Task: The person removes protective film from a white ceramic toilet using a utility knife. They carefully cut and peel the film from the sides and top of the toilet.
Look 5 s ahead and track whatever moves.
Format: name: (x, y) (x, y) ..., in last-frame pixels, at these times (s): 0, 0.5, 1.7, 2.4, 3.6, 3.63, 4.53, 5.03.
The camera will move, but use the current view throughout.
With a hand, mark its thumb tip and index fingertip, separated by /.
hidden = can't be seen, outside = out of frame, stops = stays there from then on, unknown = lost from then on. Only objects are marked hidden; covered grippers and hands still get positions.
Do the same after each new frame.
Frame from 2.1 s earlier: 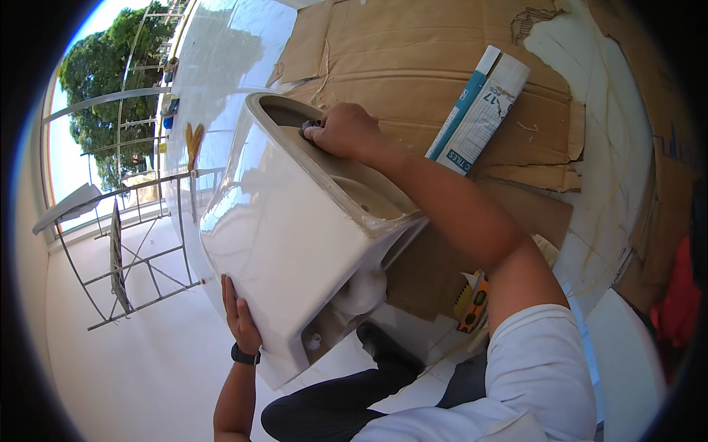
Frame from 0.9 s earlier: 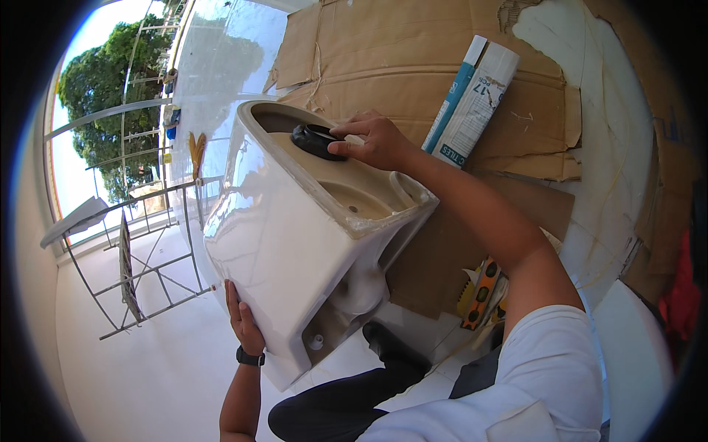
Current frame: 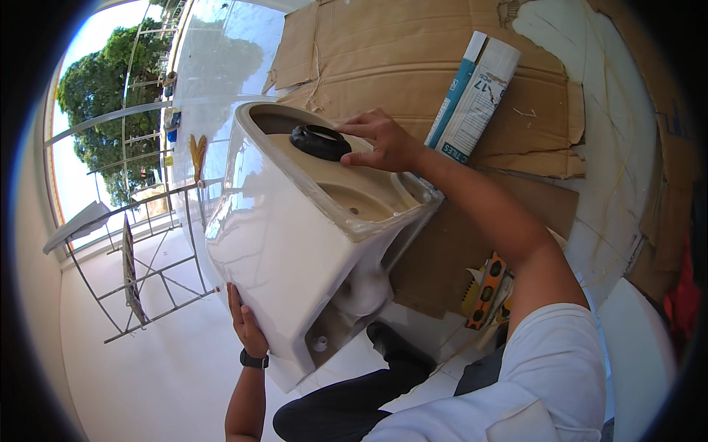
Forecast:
right hand: (341, 158)/(336, 138) (332, 158)/(330, 144) (356, 159)/(341, 144) (348, 126)/(358, 128) (336, 107)/(352, 147) (336, 106)/(353, 145) (310, 106)/(333, 131) (303, 102)/(331, 117)

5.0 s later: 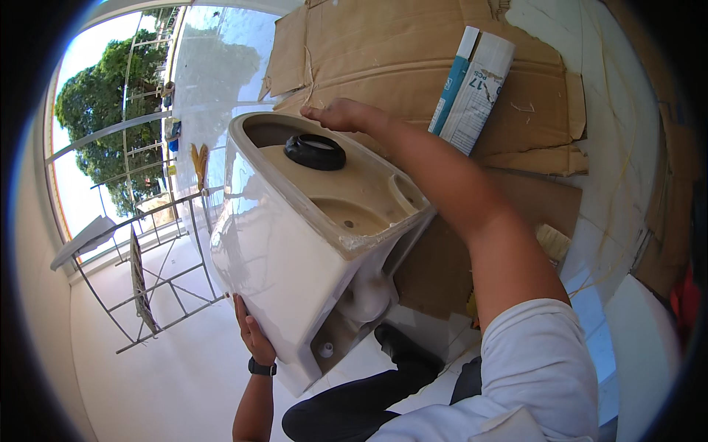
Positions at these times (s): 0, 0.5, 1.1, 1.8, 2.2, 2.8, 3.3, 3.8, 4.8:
right hand: (296, 110)/(327, 122) (295, 110)/(325, 114) (287, 91)/(290, 110) (271, 142)/(284, 141) (263, 135)/(275, 140) (338, 116)/(337, 109) (418, 139)/(428, 144) (419, 184)/(428, 162) (430, 231)/(418, 180)

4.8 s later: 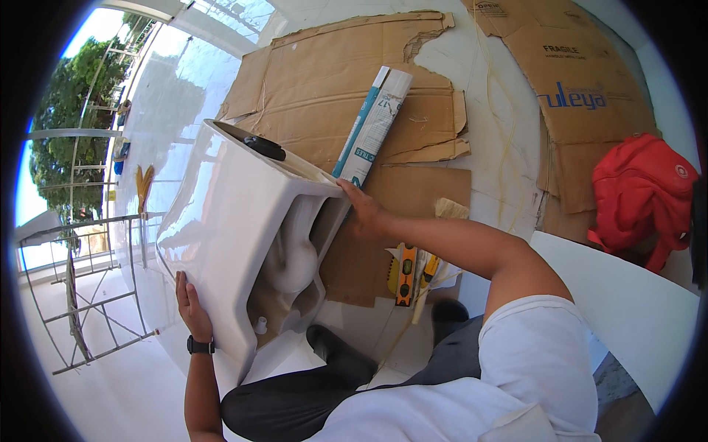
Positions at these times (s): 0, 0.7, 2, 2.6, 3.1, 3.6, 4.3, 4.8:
right hand: (350, 221)/(339, 178) (353, 213)/(343, 182) (356, 209)/(332, 182) (358, 218)/(332, 179) (371, 218)/(346, 186) (350, 212)/(329, 181) (354, 195)/(334, 177) (388, 231)/(390, 223)

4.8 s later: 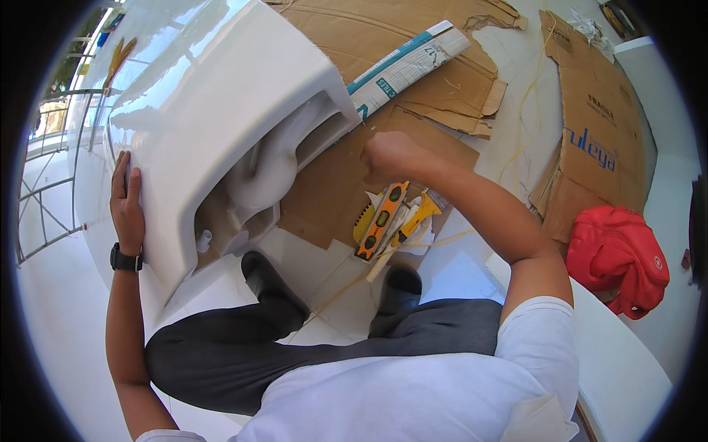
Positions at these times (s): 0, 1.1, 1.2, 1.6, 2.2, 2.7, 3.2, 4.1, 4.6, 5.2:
yellow and black utility knife: (364, 223) (395, 137) (395, 137) (399, 151) (402, 118) (381, 125) (376, 139) (317, 148) (323, 152) (309, 145)
right hand: (373, 174)/(377, 168) (417, 140)/(410, 120) (414, 144)/(406, 123) (413, 161)/(406, 146) (410, 139)/(398, 116) (391, 130)/(382, 147) (385, 143)/(376, 150) (321, 150)/(316, 145) (320, 149)/(316, 145) (317, 148)/(310, 143)

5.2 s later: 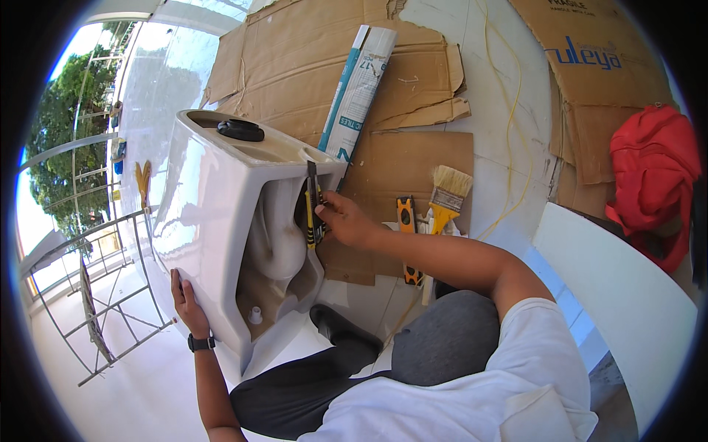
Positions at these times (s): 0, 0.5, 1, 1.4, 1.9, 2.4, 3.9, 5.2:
yellow and black utility knife: (313, 206) (332, 200) (328, 202) (330, 206) (328, 204) (329, 184) (289, 175) (293, 163)
right hand: (323, 204)/(318, 201) (330, 200)/(329, 197) (335, 198)/(334, 195) (334, 201)/(331, 198) (322, 202)/(317, 203) (333, 176)/(327, 178) (318, 193)/(308, 166) (317, 175)/(315, 167)

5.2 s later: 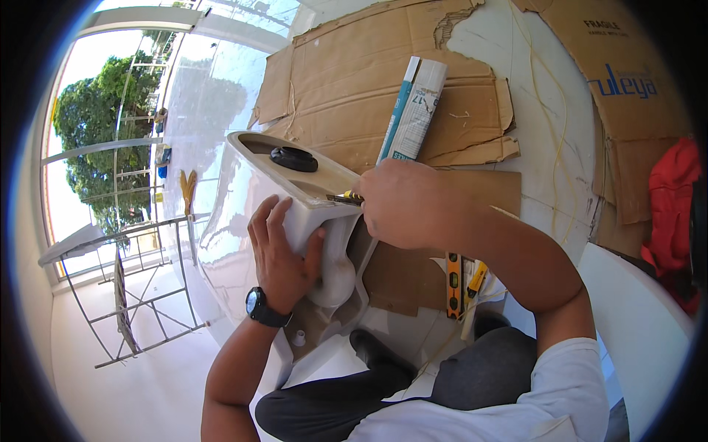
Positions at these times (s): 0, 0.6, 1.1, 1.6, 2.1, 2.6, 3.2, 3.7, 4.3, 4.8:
yellow and black utility knife: (350, 199) (347, 196) (348, 193) (371, 203) (374, 197) (389, 202) (380, 203) (380, 199) (370, 208) (359, 199)
left hand: (315, 230)/(285, 198) (316, 229)/(286, 195) (314, 229)/(285, 195) (311, 228)/(301, 189) (324, 217)/(317, 194) (320, 216)/(314, 181) (322, 216)/(316, 187) stops
right hand: (373, 213)/(371, 203) (380, 206)/(372, 197) (381, 212)/(369, 197) (389, 220)/(373, 196) (401, 212)/(383, 192) (403, 215)/(387, 197) (403, 216)/(387, 198) (407, 214)/(389, 197) (394, 230)/(383, 206) (379, 222)/(380, 221)

